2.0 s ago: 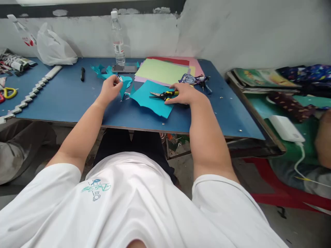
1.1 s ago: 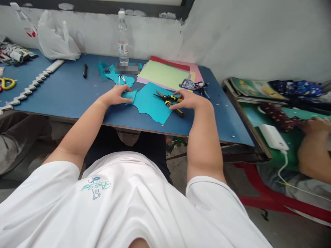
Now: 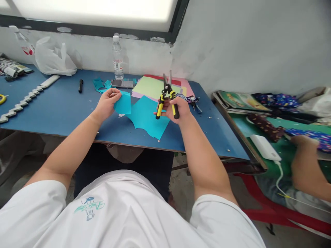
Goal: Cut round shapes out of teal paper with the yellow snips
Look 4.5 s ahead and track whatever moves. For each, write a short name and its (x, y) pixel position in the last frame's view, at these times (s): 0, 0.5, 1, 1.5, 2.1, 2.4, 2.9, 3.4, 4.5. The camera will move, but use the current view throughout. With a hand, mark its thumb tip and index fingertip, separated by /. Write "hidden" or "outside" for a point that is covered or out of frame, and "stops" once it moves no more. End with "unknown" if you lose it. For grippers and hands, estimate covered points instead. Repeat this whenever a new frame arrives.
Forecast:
yellow and black snips: (168, 94) (162, 77) (156, 87) (152, 91) (156, 90) (147, 97) (141, 105) (141, 102) (145, 98)
teal paper piece, rounded: (123, 103) (133, 88) (132, 92) (133, 91) (135, 89) (126, 83) (120, 76) (122, 75) (131, 81)
left hand: (125, 93)/(118, 94) (125, 76)/(122, 82) (126, 79)/(121, 85) (126, 77)/(124, 85) (139, 84)/(134, 89) (128, 77)/(124, 84) (120, 73)/(119, 79) (123, 73)/(120, 78) (132, 91)/(128, 75)
right hand: (164, 100)/(162, 102) (154, 94)/(150, 85) (148, 106)/(145, 95) (143, 104)/(144, 98) (146, 104)/(148, 95) (141, 116)/(139, 106) (135, 117)/(138, 109) (132, 113)/(136, 106) (139, 108)/(140, 103)

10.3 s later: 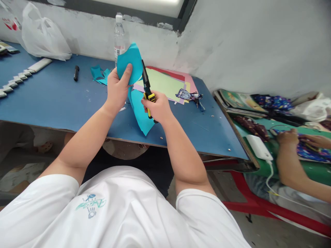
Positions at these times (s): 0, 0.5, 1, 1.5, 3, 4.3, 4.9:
teal paper piece, rounded: (130, 64) (132, 66) (135, 69) stops
left hand: (127, 63)/(129, 77) (135, 67)/(126, 81) (138, 68)/(129, 83) (139, 70)/(130, 84) (132, 60)/(122, 81) (138, 69)/(128, 86) (139, 69)/(128, 86)

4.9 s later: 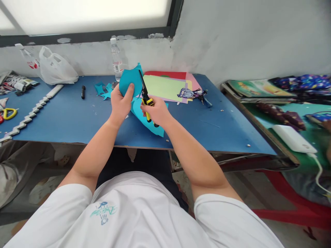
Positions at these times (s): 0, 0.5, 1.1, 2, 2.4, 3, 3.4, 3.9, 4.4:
left hand: (134, 81)/(128, 97) (132, 80)/(125, 97) (128, 79)/(123, 97) (126, 79)/(122, 97) (126, 77)/(121, 95) (130, 77)/(123, 97) (132, 77)/(121, 97) (135, 80)/(125, 98) (136, 82)/(126, 98)

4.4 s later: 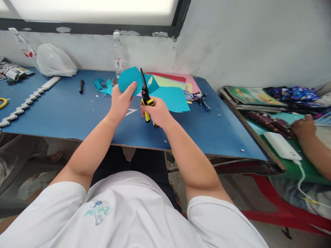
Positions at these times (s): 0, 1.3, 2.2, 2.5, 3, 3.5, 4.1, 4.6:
left hand: (139, 79)/(127, 95) (137, 78)/(125, 95) (136, 75)/(123, 95) (135, 76)/(124, 96) (134, 74)/(122, 96) (133, 73)/(122, 94) (135, 74)/(124, 94) (135, 77)/(123, 94)

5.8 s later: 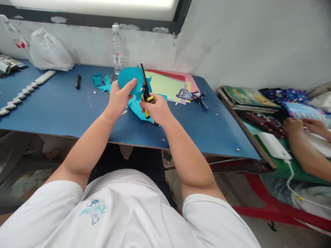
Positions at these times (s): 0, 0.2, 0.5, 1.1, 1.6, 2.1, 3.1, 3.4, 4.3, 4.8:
left hand: (137, 79)/(126, 91) (139, 79)/(125, 93) (139, 78)/(125, 93) (139, 77)/(127, 94) (139, 76)/(127, 93) (140, 76)/(125, 93) (135, 74)/(123, 93) (134, 73)/(123, 93) stops

